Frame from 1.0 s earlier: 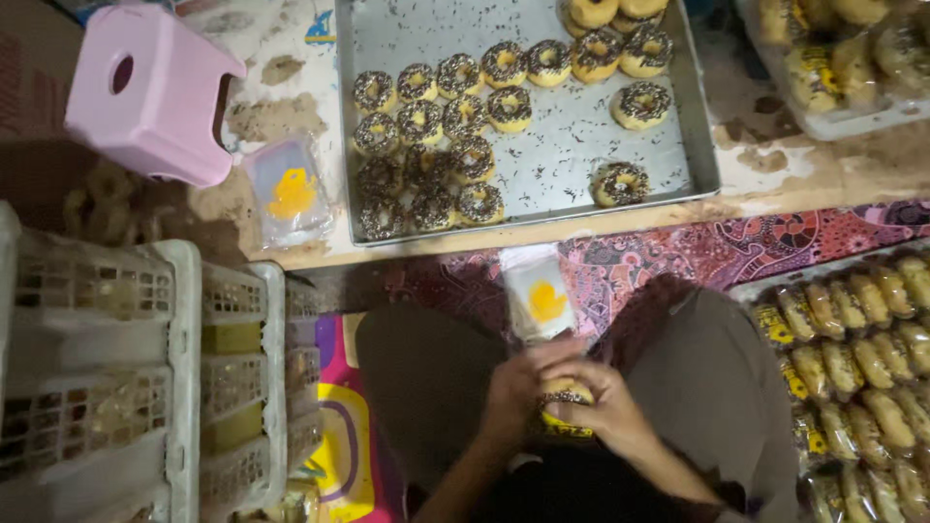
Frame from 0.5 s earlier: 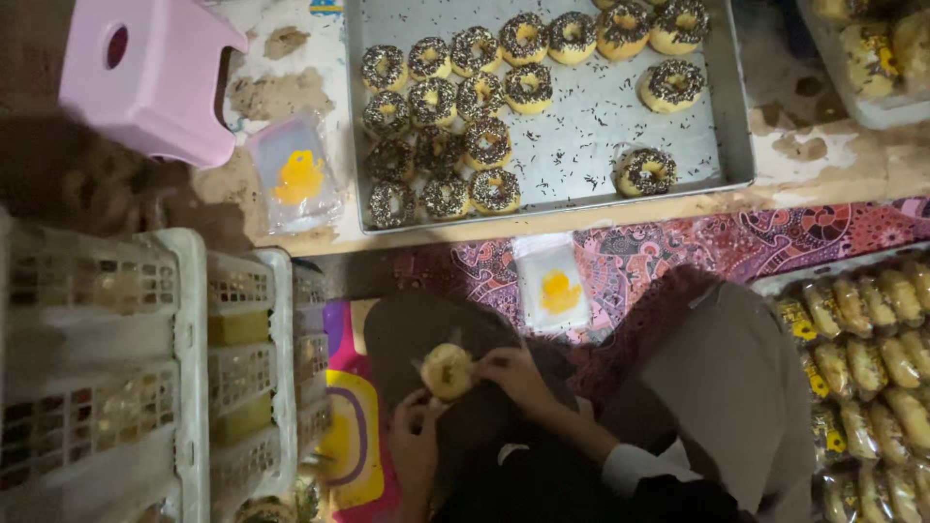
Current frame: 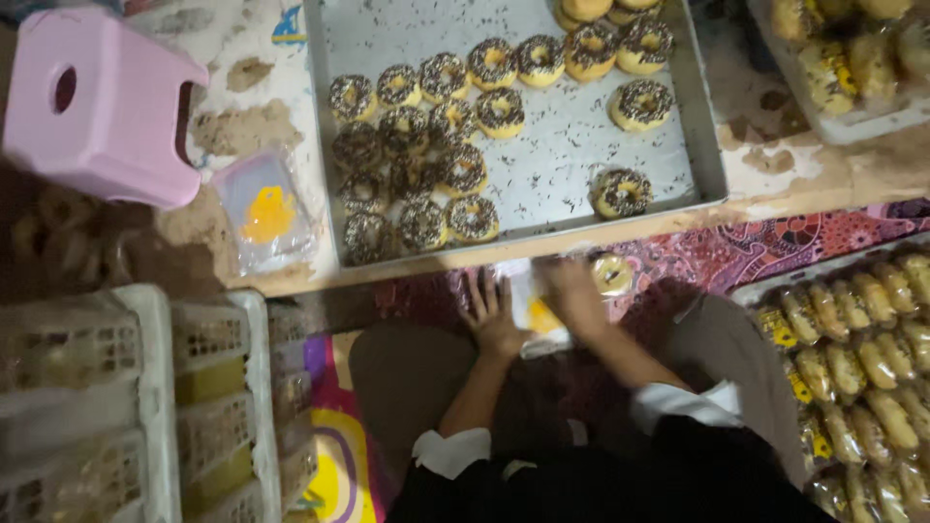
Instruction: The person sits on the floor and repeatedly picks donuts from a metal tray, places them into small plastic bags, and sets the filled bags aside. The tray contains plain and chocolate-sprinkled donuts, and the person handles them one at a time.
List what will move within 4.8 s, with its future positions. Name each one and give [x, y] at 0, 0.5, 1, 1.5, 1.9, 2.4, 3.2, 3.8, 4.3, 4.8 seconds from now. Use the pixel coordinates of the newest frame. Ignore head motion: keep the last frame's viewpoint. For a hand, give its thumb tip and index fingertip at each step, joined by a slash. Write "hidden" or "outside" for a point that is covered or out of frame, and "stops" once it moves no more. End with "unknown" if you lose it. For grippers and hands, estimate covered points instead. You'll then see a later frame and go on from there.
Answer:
chocolate-sprinkled donut: [622, 192] [622, 192] [612, 172] [649, 227] [619, 319] [563, 307] [598, 434] [565, 444] [526, 438] [516, 353]
clear plastic bag with yellow logo: [538, 308] [519, 311] [462, 304] [483, 259] [527, 282] [551, 304] [597, 425] [565, 435] [526, 429] [516, 353]
left hand: [541, 329]/[501, 277] [511, 317]/[478, 280] [430, 307]/[467, 287] [458, 277]/[480, 253] [512, 290]/[538, 278] [550, 299]/[547, 276] [585, 414]/[589, 411] [577, 473]/[585, 444] [474, 417]/[487, 410] [492, 420]/[474, 387]
right hand: [552, 294]/[547, 269] [518, 329]/[522, 329] [595, 194]/[640, 112] [651, 265]/[726, 158] [623, 349]/[720, 266] [582, 354]/[663, 272] [636, 393]/[632, 373] [605, 418]/[609, 396] [530, 397]/[518, 393] [548, 362]/[543, 330]

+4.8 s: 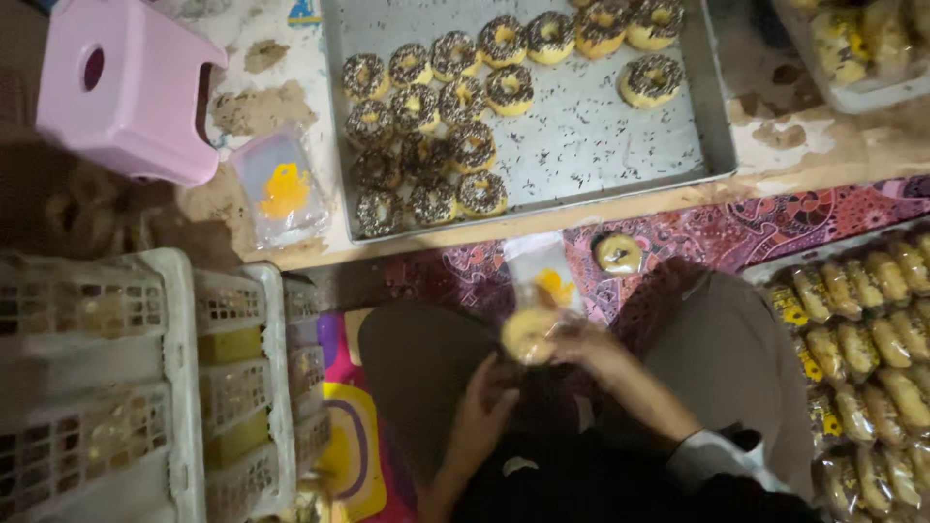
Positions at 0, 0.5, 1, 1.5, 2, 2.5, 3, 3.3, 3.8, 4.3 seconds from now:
chocolate-sprinkled donut: [532, 336] [648, 254] [648, 254] [648, 254] [648, 254] [648, 254] [648, 254] [648, 254] [648, 254] hidden
chocolate-sprinkled donut: [651, 80] [651, 80] [651, 80] [628, 208] [589, 286] [606, 377] [572, 422] [553, 448] [560, 343] [662, 306]
clear plastic bag with yellow logo: [532, 336] [647, 257] [647, 257] [647, 257] [647, 257] [647, 257] [647, 257] [647, 257] [647, 257] hidden
clear plastic bag with yellow logo: hidden [553, 299] [535, 279] [515, 234] [570, 276] [603, 361] [570, 410] [552, 438] [558, 346] [657, 308]
left hand: [508, 393]/[490, 362] [561, 303]/[519, 263] [497, 272]/[522, 265] [500, 231]/[508, 223] [577, 274]/[574, 256] [588, 341]/[595, 321] [616, 482]/[628, 469] [516, 409]/[524, 399] [545, 364]/[534, 352] [638, 330]/[644, 314]
right hand: [564, 344]/[560, 314] [526, 281]/[522, 266] [578, 318]/[568, 287] [618, 246]/[689, 135] [598, 326]/[669, 249] [625, 329]/[615, 314] [636, 428]/[604, 396] [548, 397]/[535, 404] [571, 344]/[569, 337] [663, 314]/[648, 287]

